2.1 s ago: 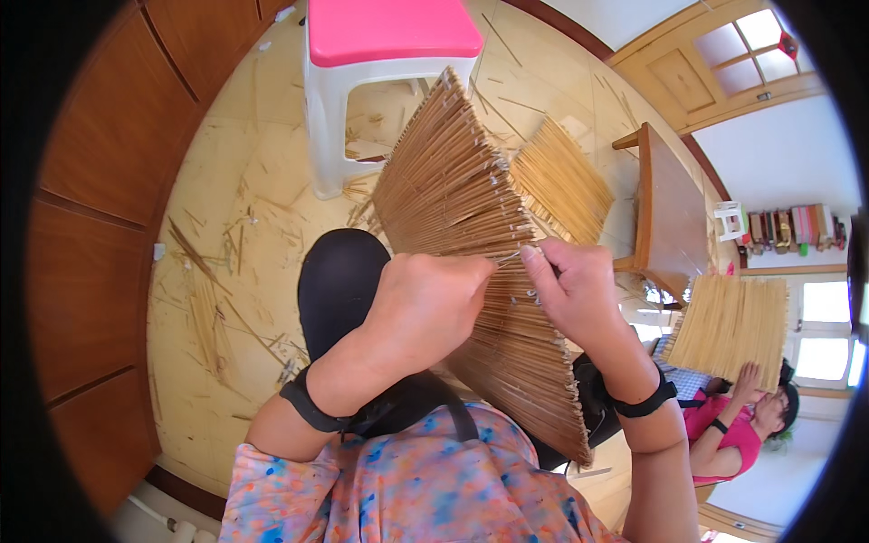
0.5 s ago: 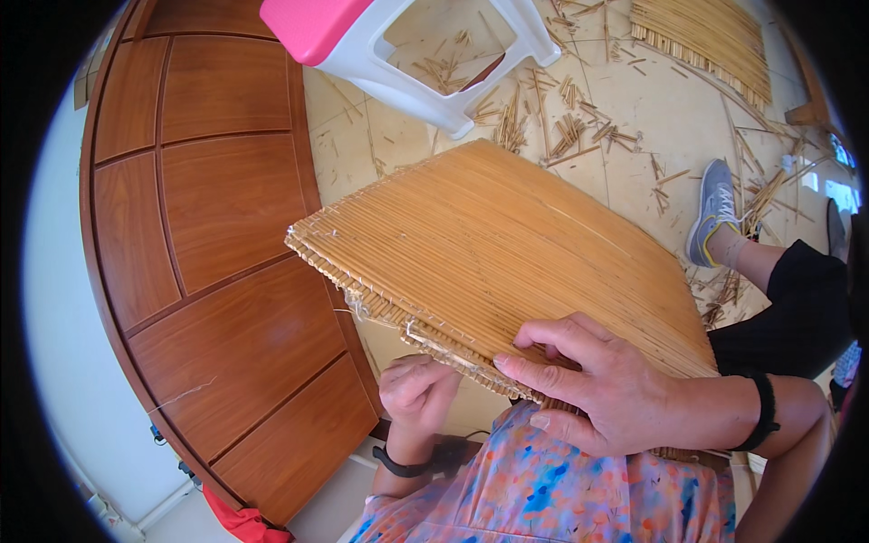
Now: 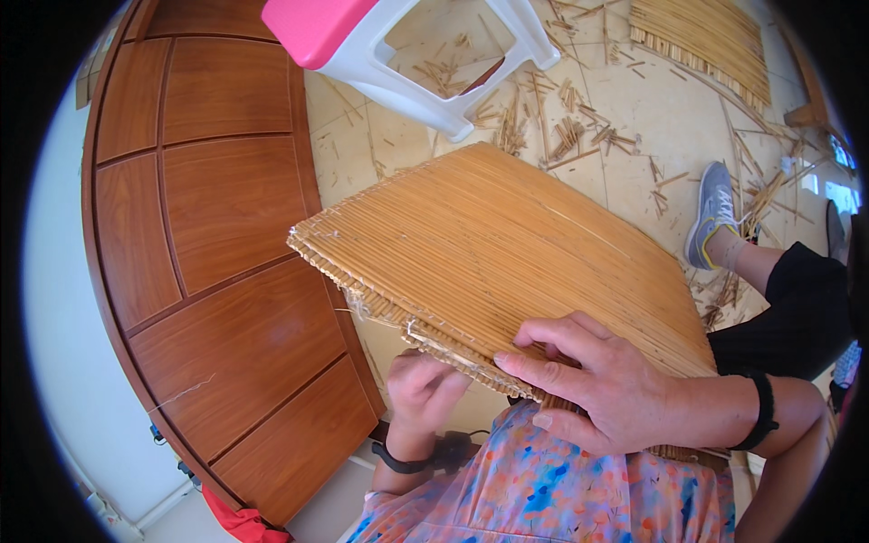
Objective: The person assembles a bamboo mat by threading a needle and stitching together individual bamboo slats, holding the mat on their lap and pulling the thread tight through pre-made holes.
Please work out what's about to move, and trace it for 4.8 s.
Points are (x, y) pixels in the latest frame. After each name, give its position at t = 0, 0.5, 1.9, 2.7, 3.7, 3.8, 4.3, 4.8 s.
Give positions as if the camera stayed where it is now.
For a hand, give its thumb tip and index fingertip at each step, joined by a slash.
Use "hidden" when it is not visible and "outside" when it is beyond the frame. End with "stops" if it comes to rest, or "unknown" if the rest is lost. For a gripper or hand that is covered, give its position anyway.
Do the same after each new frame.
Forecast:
left hand: (467, 367)/(466, 367) (465, 361)/(470, 349) (469, 366)/(475, 353) (464, 361)/(474, 347) (464, 356)/(470, 344) (462, 353)/(467, 338) (468, 353)/(472, 334) (456, 360)/(457, 364)

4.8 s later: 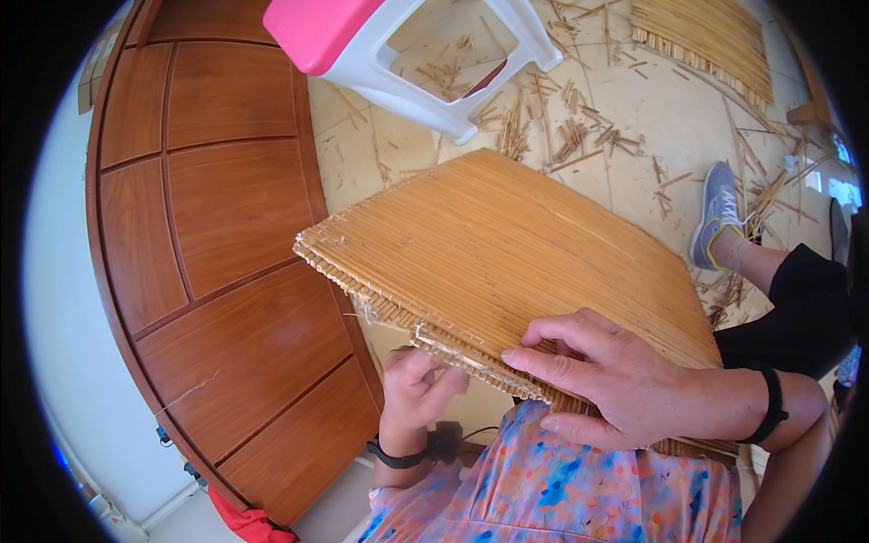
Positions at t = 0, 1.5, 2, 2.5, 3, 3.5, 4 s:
bamboo slat mat: (508, 278) (530, 288) (600, 410) hidden (472, 255) (559, 145) (565, 146)
left hand: (461, 362)/(462, 367) (406, 309)/(385, 247) (358, 326)/(323, 335) unknown
right hand: (550, 424)/(513, 356) (564, 374)/(516, 313) (690, 432)/(645, 376) unknown

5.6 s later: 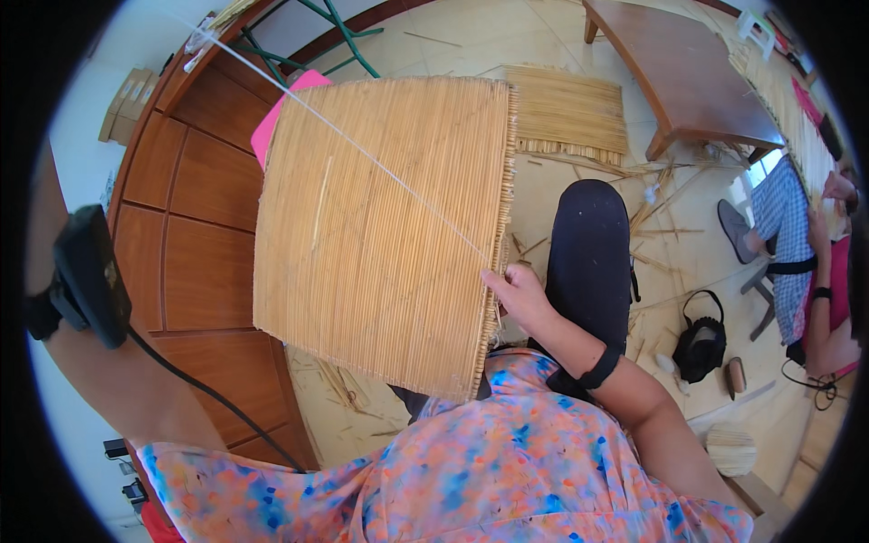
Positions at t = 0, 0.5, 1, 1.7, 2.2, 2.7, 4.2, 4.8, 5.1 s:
bamboo slat mat: (391, 228) (392, 214) (469, 188) (493, 229) (471, 223) (474, 210) (427, 221) (430, 207) (429, 204)
needle with white thread: hidden (240, 129) (254, 193) (371, 293) (481, 240) (505, 230) (441, 258) (391, 285) (388, 282)
right hand: (480, 273)/(478, 281) (480, 271)/(477, 260) (626, 252)/(623, 229) (551, 230)/(555, 221) (528, 230)/(537, 222) (537, 239)/(545, 228) (463, 261)/(463, 243) (433, 276)/(430, 252) (436, 279)/(430, 252)

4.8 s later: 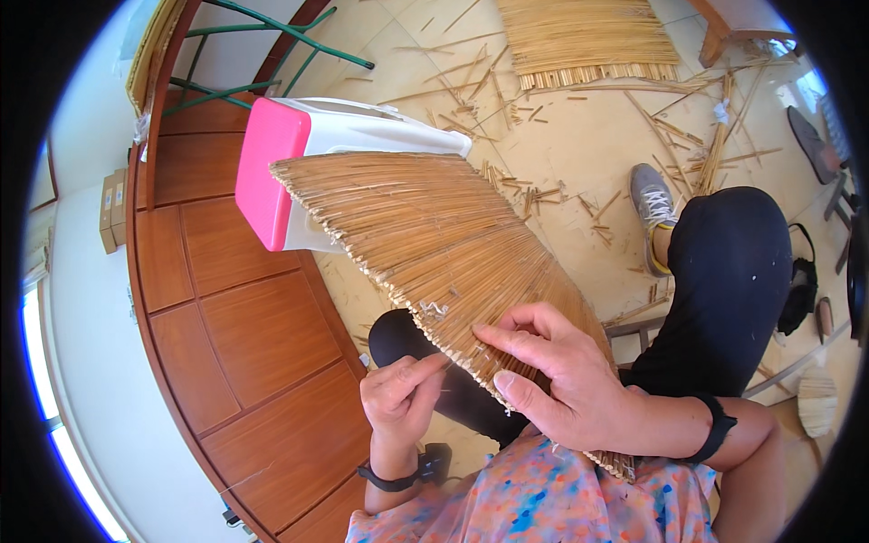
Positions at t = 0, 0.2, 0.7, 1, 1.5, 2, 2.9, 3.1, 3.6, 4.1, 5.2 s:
bamboo slat mat: (468, 265) (465, 258) (459, 255) (457, 258) (458, 257) (463, 261) (477, 269) (471, 268) (475, 298) (445, 337) (459, 287)
needle with white thread: (449, 362) (445, 360) hidden hidden hidden hidden hidden hidden hidden hidden (466, 248)
left hand: (435, 367)/(443, 354) (426, 366)/(434, 353) (420, 357)/(426, 352) (422, 357)/(426, 354) (431, 353)/(439, 350) (431, 345)/(438, 348) (448, 328)/(445, 327) (447, 321)/(427, 311) (493, 375)/(452, 302) (353, 337)/(322, 256) (467, 255)/(436, 252)
right hand: (499, 381)/(487, 332) (504, 385)/(487, 333) (496, 393)/(479, 335) (496, 393)/(479, 334) (501, 393)/(482, 330) (499, 396)/(482, 329) (506, 381)/(492, 315) (513, 360)/(503, 302) (505, 311)/(470, 292) (474, 234)/(437, 221) (494, 244)/(572, 234)

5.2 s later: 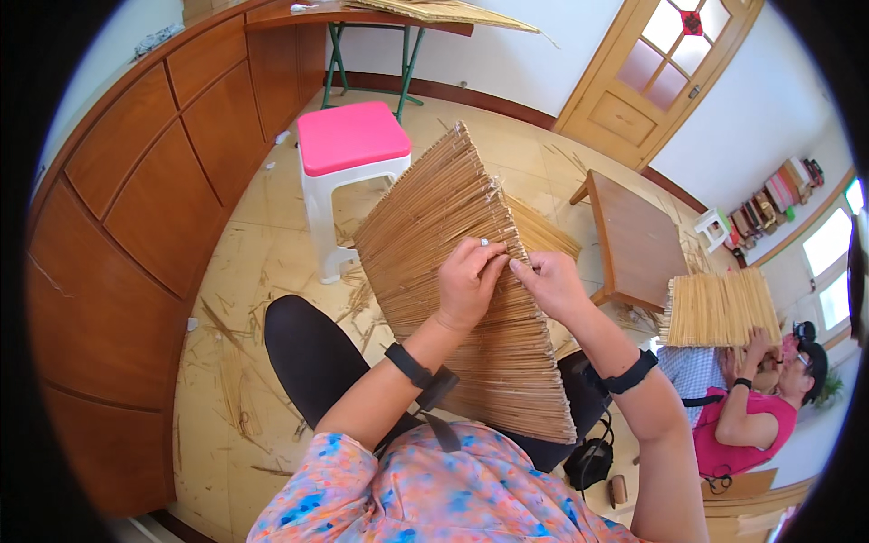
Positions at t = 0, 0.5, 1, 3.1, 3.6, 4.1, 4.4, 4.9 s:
bamboo slat mat: (462, 278) (489, 296) (476, 288) (464, 312) (465, 296) (464, 286) stops
needle with white thread: (509, 254) (522, 259) (526, 267) (150, 130) (479, 259) stops
left hand: (502, 259)/(499, 247) (513, 262)/(516, 258) (515, 272)/(517, 263) (119, 125)/(134, 114) (462, 276)/(468, 267) stops
right hand: (508, 264)/(530, 281) (530, 268)/(542, 293) (537, 276)/(550, 298) (494, 250)/(510, 266) (507, 273)/(520, 285) stops

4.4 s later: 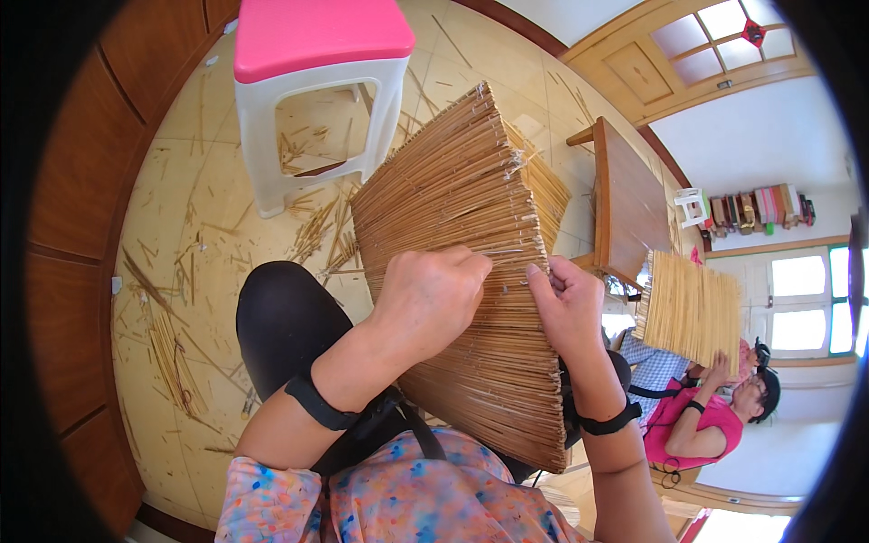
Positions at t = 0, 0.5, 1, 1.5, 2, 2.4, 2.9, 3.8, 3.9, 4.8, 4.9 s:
bamboo slat mat: (466, 271) (467, 271) (466, 269) (382, 286) (348, 336) (333, 351) (334, 350) (341, 353) (342, 353) (350, 364) (382, 385)
needle with white thread: (502, 255) (502, 255) (490, 255) (340, 327) (270, 419) hidden hidden hidden hidden hidden hidden
left hand: (472, 278)/(481, 268) (472, 278)/(483, 265) (460, 273)/(469, 265) (308, 332)/(328, 321) (259, 424)/(270, 416) (254, 438)/(263, 431) (261, 434)/(269, 428) (268, 435)/(270, 441) (272, 432)/(277, 433) (210, 293)/(225, 273) (226, 300)/(244, 288)
right hand: (529, 269)/(540, 284) (529, 269)/(545, 288) (516, 276)/(521, 284) (423, 384)/(412, 332) (385, 466)/(353, 396) (387, 482)/(348, 415) (389, 480)/(352, 411) (386, 474)/(358, 413) (387, 473)/(359, 414) (393, 421)/(368, 376) (434, 437)/(404, 392)

